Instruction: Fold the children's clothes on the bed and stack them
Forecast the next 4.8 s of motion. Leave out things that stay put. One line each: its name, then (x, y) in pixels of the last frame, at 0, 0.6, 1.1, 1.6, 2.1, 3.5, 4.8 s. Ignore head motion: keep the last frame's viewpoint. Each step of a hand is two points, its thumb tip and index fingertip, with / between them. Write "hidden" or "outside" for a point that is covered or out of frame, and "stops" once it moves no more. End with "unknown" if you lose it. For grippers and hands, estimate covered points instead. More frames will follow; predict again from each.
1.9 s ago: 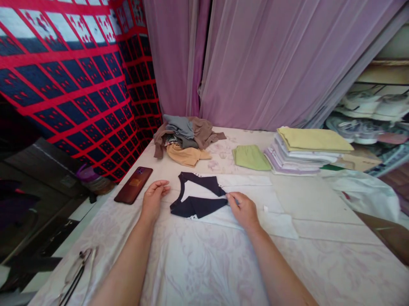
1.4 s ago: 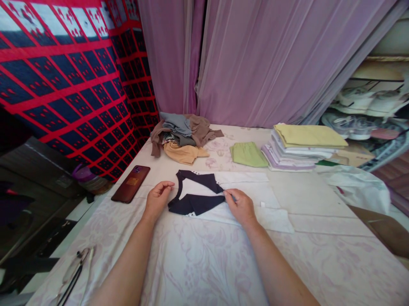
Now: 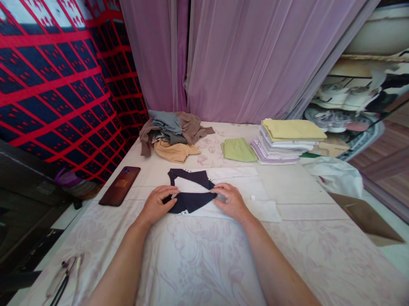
left hand: (176, 199)/(180, 193) (182, 197)/(184, 193) (186, 200)/(191, 197) (185, 200)/(192, 198) (184, 201)/(191, 198) (161, 184)/(161, 181) (160, 183)/(160, 181)
right hand: (215, 198)/(210, 193) (209, 194)/(205, 193) (209, 202)/(201, 192) (213, 192)/(204, 188) (212, 196)/(202, 193) (185, 191)/(191, 177) (223, 178)/(218, 171)

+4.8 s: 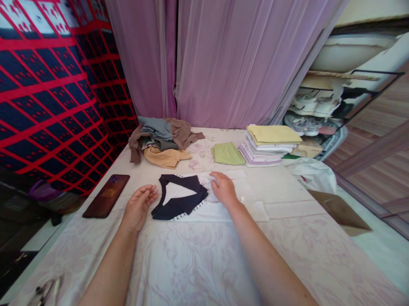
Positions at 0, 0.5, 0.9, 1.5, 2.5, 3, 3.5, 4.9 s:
left hand: (151, 190)/(151, 188) (154, 191)/(153, 188) (173, 192)/(175, 187) (186, 184)/(186, 184) (183, 189)/(189, 181) (181, 184)/(184, 183) (176, 179)/(179, 176) (207, 195)/(201, 181)
right hand: (214, 182)/(209, 175) (244, 177)/(240, 177) (243, 178)/(239, 175) (245, 177)/(242, 179) (246, 181)/(240, 177) (246, 185)/(242, 186) (244, 174)/(243, 171) (239, 183)/(236, 177)

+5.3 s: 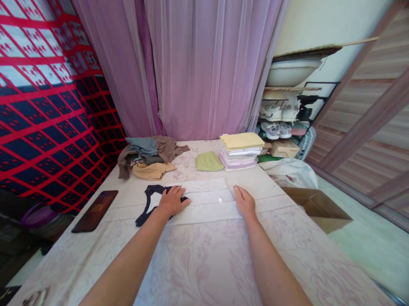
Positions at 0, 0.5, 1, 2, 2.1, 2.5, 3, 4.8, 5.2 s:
white child's T-shirt with navy sleeves and collar: (192, 202) (192, 202) (185, 204) (190, 204) (190, 203) (190, 203) (186, 195) (190, 193) (193, 199)
left hand: (189, 198)/(185, 190) (201, 200)/(197, 189) (202, 200)/(195, 190) (145, 215)/(137, 217) (147, 217)/(138, 221) (147, 220)/(144, 219) (145, 187)/(143, 189) (175, 202)/(173, 206) (172, 212)/(167, 205)
right hand: (236, 188)/(233, 187) (240, 190)/(234, 189) (201, 191)/(200, 182) (176, 183)/(172, 180) (168, 185)/(165, 182) (167, 191)/(165, 190) (175, 167)/(173, 164) unknown

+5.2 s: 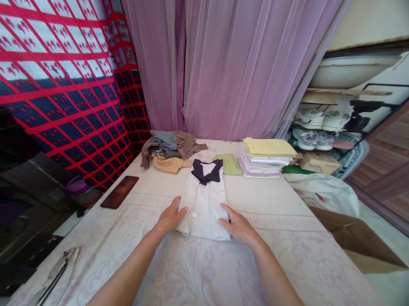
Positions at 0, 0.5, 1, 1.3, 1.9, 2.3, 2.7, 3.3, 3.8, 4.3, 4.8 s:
left hand: (184, 207)/(180, 199) (176, 235)/(182, 224) (186, 226)/(187, 226) (183, 232)/(185, 231) (188, 236)/(191, 225) (187, 237)/(191, 228) (187, 237)/(190, 229) (187, 238)/(190, 230) (186, 236)/(190, 230) (186, 238)/(194, 224) (186, 238)/(193, 228)
right hand: (221, 221)/(221, 206) (200, 219)/(196, 216) (190, 219)/(190, 208) (194, 221)/(192, 211) (196, 189)/(195, 180) (196, 185)/(195, 184) (202, 184)/(203, 187) (200, 182)/(201, 180) (202, 174)/(204, 175) (200, 174)/(203, 173) (200, 170)/(202, 163)

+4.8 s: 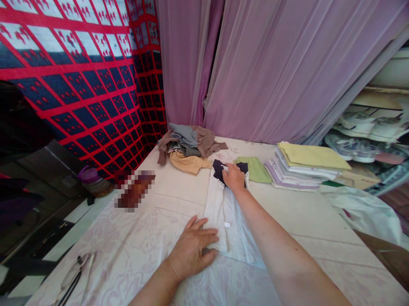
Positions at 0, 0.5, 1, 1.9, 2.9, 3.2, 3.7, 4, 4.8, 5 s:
left hand: (214, 256)/(221, 244) (213, 255)/(220, 242) (214, 247)/(218, 245) (206, 244)/(214, 244) (218, 203)/(215, 206) (218, 216)/(209, 196) (211, 202)/(207, 187) (211, 201)/(206, 187) (221, 235)/(230, 212) (212, 224)/(224, 214)
right hand: (223, 172)/(224, 165) (218, 184)/(216, 175) (227, 200)/(221, 191) (266, 256)/(255, 248) (262, 224)/(256, 215) (263, 223)/(260, 210) (262, 214)/(259, 202) (259, 213)/(257, 201) (256, 240)/(244, 221) (262, 236)/(247, 225)

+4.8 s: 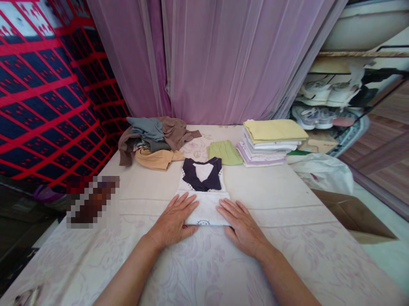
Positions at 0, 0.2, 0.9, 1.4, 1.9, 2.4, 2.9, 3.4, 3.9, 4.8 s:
white child's T-shirt with navy sleeves and collar: (203, 194) (203, 193) (204, 194) (203, 191) (203, 193) (203, 193) (201, 195) (200, 173) (201, 195) (210, 196)
left hand: (193, 229)/(200, 204) (181, 221)/(195, 207) (188, 175)/(185, 176) (184, 184)/(178, 170) (201, 193)/(198, 181) (200, 195)/(196, 182) (223, 216)/(223, 192) (194, 161)/(197, 159) (170, 192)/(161, 186) (188, 204)/(185, 208)
right hand: (228, 225)/(215, 209) (232, 221)/(218, 213) (229, 182)/(226, 180) (223, 179)/(225, 169) (206, 191)/(205, 180) (213, 193)/(210, 183) (226, 194)/(227, 202) (227, 191)/(223, 189) (223, 193)/(230, 184) (237, 194)/(234, 192)

